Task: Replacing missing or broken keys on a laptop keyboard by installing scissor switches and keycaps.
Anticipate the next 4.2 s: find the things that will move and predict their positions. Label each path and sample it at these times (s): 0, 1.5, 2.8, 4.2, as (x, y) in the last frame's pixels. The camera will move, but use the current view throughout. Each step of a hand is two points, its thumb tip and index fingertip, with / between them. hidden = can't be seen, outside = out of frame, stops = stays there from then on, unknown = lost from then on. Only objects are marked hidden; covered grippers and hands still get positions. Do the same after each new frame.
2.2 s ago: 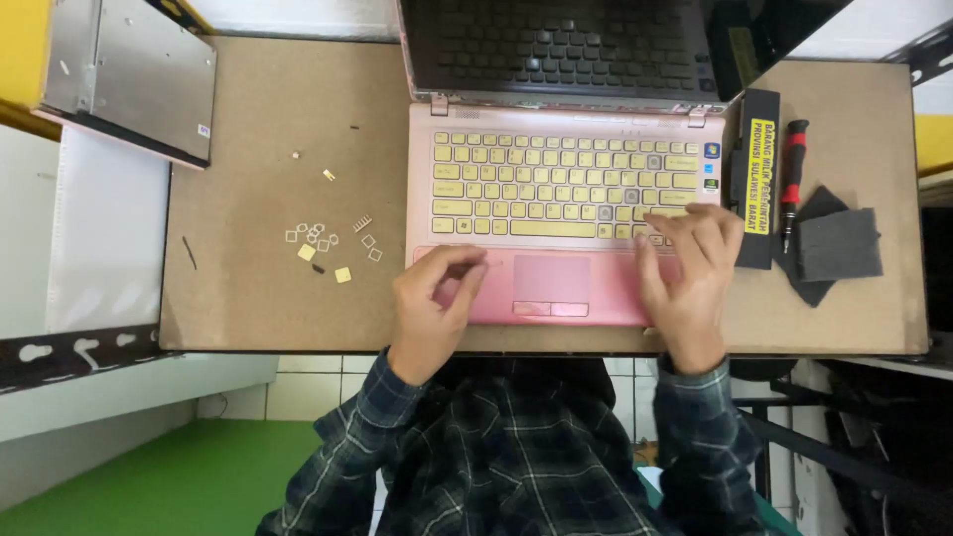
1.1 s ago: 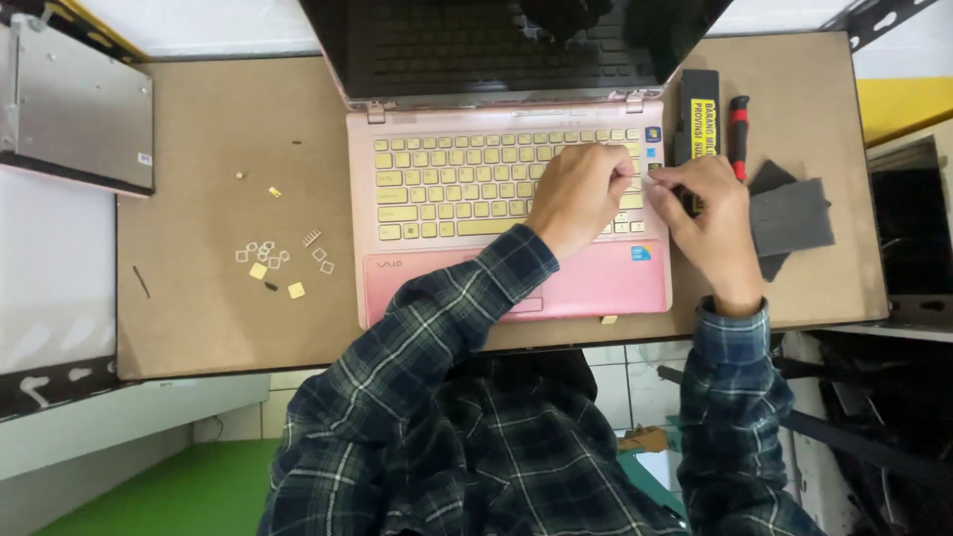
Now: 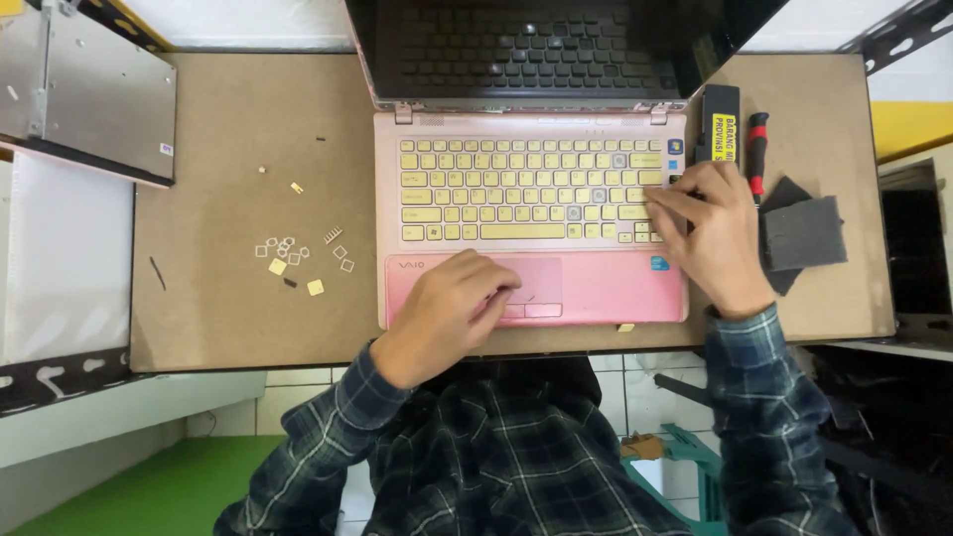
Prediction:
thin metal key stabilizer wire: (527, 298) (459, 292) (452, 292) hidden
left hand: (506, 292)/(519, 287) (440, 294)/(451, 292) (437, 295)/(458, 291) (354, 233)/(375, 231)
right hand: (653, 201)/(651, 195) (648, 203)/(649, 189) (648, 226)/(639, 208) (660, 219)/(649, 201)

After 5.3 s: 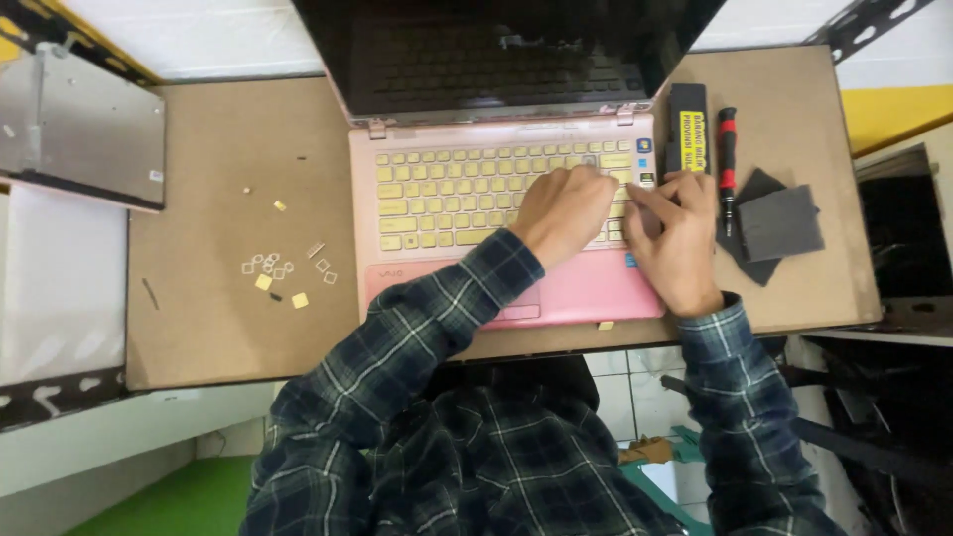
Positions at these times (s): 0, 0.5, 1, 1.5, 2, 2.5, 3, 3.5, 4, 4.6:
wide yellow Enter keycap: (618, 194) (621, 192) (620, 197) (621, 197) (624, 195) (622, 198) (619, 198) (626, 181) (620, 177) (625, 263)
left hand: (598, 200)/(595, 210) (599, 198)/(602, 201) (606, 199)/(607, 197) (603, 197)/(606, 194) (595, 201)/(603, 205) (591, 204)/(603, 197) (598, 204)/(602, 202) (608, 185)/(613, 178) (600, 182)/(606, 172) (594, 246)/(600, 264)
right hand: (630, 207)/(631, 192) (631, 202)/(635, 186) (628, 202)/(635, 188) (623, 199)/(631, 190) (627, 203)/(634, 191) (625, 198)/(630, 189) (629, 202)/(633, 190) (641, 196)/(639, 186) (637, 204)/(633, 192) (675, 238)/(625, 223)

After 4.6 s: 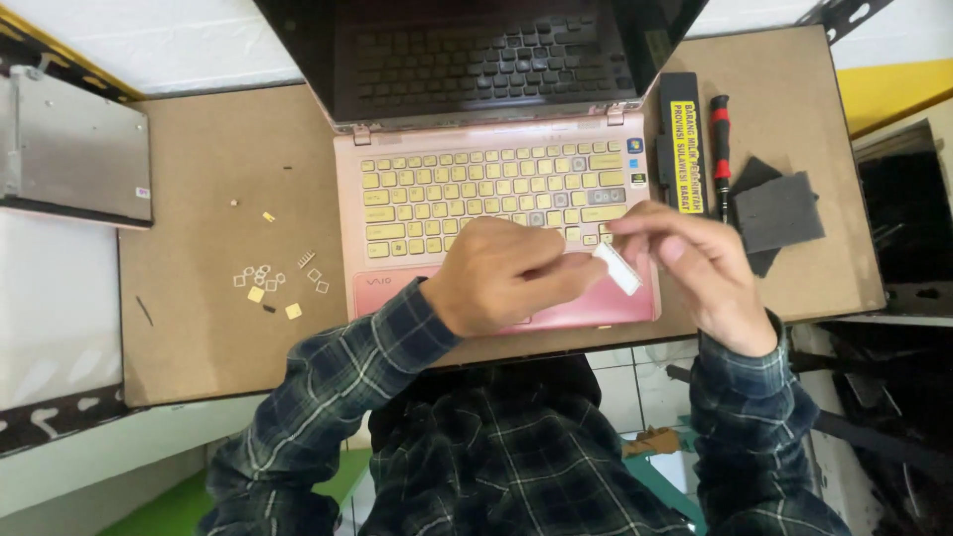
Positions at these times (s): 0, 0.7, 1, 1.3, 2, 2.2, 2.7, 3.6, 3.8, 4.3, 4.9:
wide yellow Enter keycap: (616, 268) (577, 298) (597, 258) (614, 200) (606, 199) (606, 199) (612, 197) (591, 328) (533, 391) (470, 416) (482, 337)
left hand: (582, 254)/(588, 273) (538, 283)/(544, 291) (565, 256)/(568, 260) (610, 212)/(606, 205) (586, 201)/(593, 204) (585, 202)/(587, 210) (584, 210)/(587, 215) (566, 327)/(561, 328) (502, 398)/(470, 406) (425, 395)/(439, 406) (381, 339)/(407, 311)
right hand: (666, 241)/(615, 226) (586, 308)/(573, 286) (630, 256)/(600, 235) (631, 197)/(628, 184) (624, 200)/(621, 190) (622, 197)/(623, 189) (625, 199)/(622, 185) (603, 340)/(616, 324) (548, 374)/(521, 354) (467, 396)/(456, 393) (485, 329)/(482, 327)

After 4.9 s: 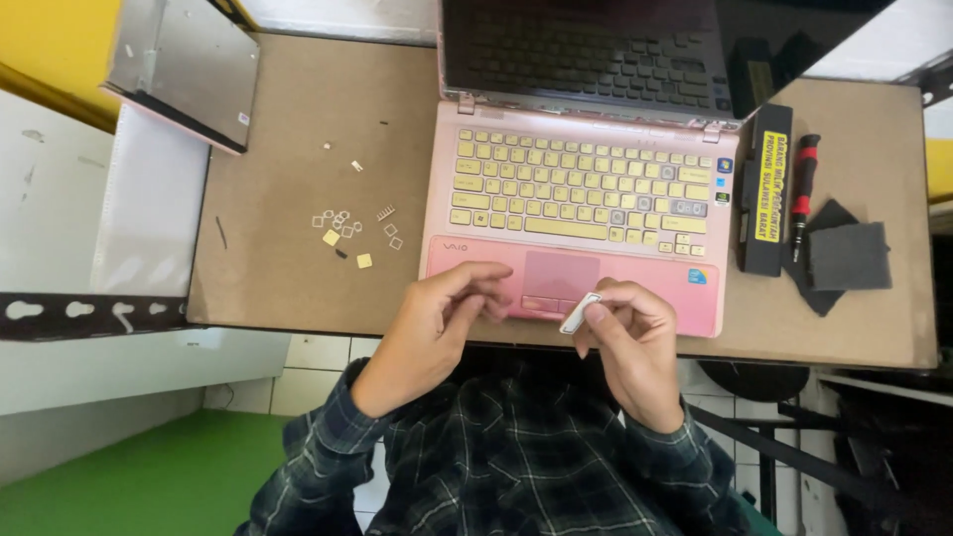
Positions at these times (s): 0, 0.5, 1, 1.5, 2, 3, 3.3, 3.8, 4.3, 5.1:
wide yellow Enter keycap: (581, 313) (591, 314) (592, 317) (590, 319) (595, 321) (699, 221) (692, 211) stops
thin metal key stabilizer wire: hidden (575, 299) (589, 306) (588, 310) (592, 316) hidden hidden hidden hidden hidden
left hand: (481, 297)/(513, 274) (573, 313)/(569, 294) (585, 313)/(589, 301) (576, 321)/(584, 309) (565, 304)/(576, 269) (708, 224)/(709, 224) (698, 210)/(703, 210) (702, 206)/(701, 216) (684, 211)/(688, 214) (671, 230)/(684, 226)
right hand: (585, 306)/(583, 303) (596, 310)/(598, 307) (591, 315)/(598, 308) (589, 317)/(593, 310) (609, 314)/(612, 295) (755, 239)/(734, 215) (748, 228)/(750, 206) (731, 232)/(724, 214) (722, 234)/(709, 217) (718, 236)/(704, 220)

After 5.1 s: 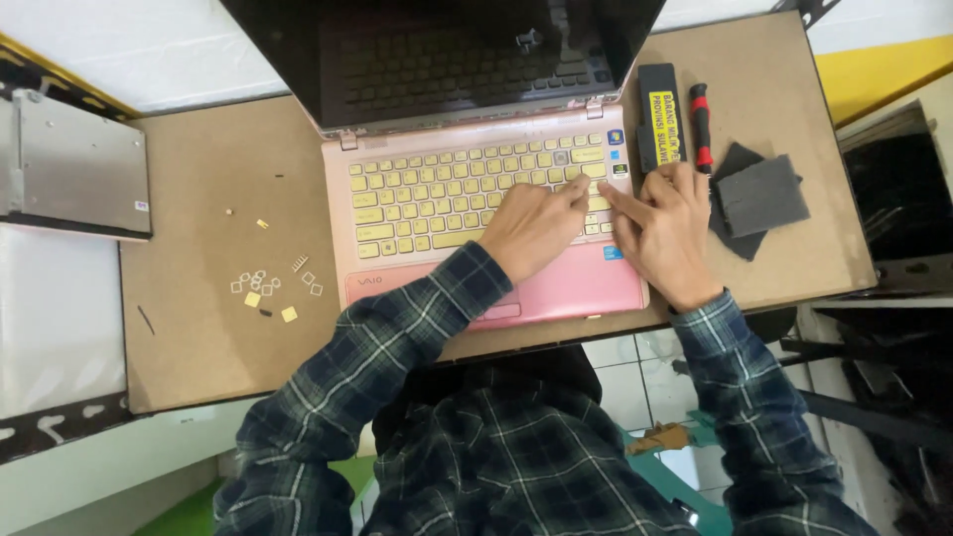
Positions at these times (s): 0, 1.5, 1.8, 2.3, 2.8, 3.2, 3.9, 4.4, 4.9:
left hand: (567, 212)/(580, 204) (373, 270)/(390, 214) (348, 299)/(352, 243) (300, 300)/(332, 265) (274, 296)/(251, 267) (310, 277)/(295, 268) (261, 271)/(262, 260) (247, 281)/(268, 269) (264, 277)/(264, 270)
right hand: (620, 206)/(603, 193) (604, 227)/(593, 211) (598, 228)/(589, 214) (592, 231)/(587, 208) (577, 234)/(572, 214) (575, 228)/(575, 204) (568, 232)/(571, 203) (568, 233)/(572, 205) (573, 234)/(583, 195)

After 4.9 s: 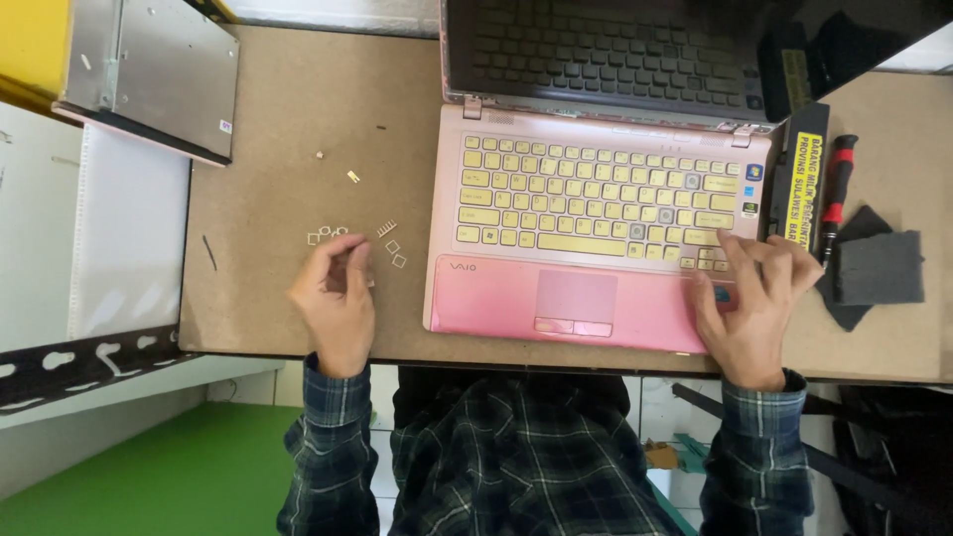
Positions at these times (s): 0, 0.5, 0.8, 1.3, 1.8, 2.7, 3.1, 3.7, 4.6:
left hand: (364, 247)/(365, 240) (409, 243)/(462, 199) (428, 220)/(476, 194) (437, 221)/(479, 193) (441, 241)/(475, 216) (423, 218)/(449, 209) (448, 211)/(428, 245) (462, 228)/(461, 207) (446, 220)/(456, 229)
right hand: (696, 271)/(722, 234) (688, 273)/(705, 240) (691, 274)/(706, 244) (693, 277)/(709, 248) (692, 275)/(709, 245) (697, 276)/(711, 245) (697, 276)/(709, 246) (767, 270)/(774, 245) (752, 270)/(755, 248)

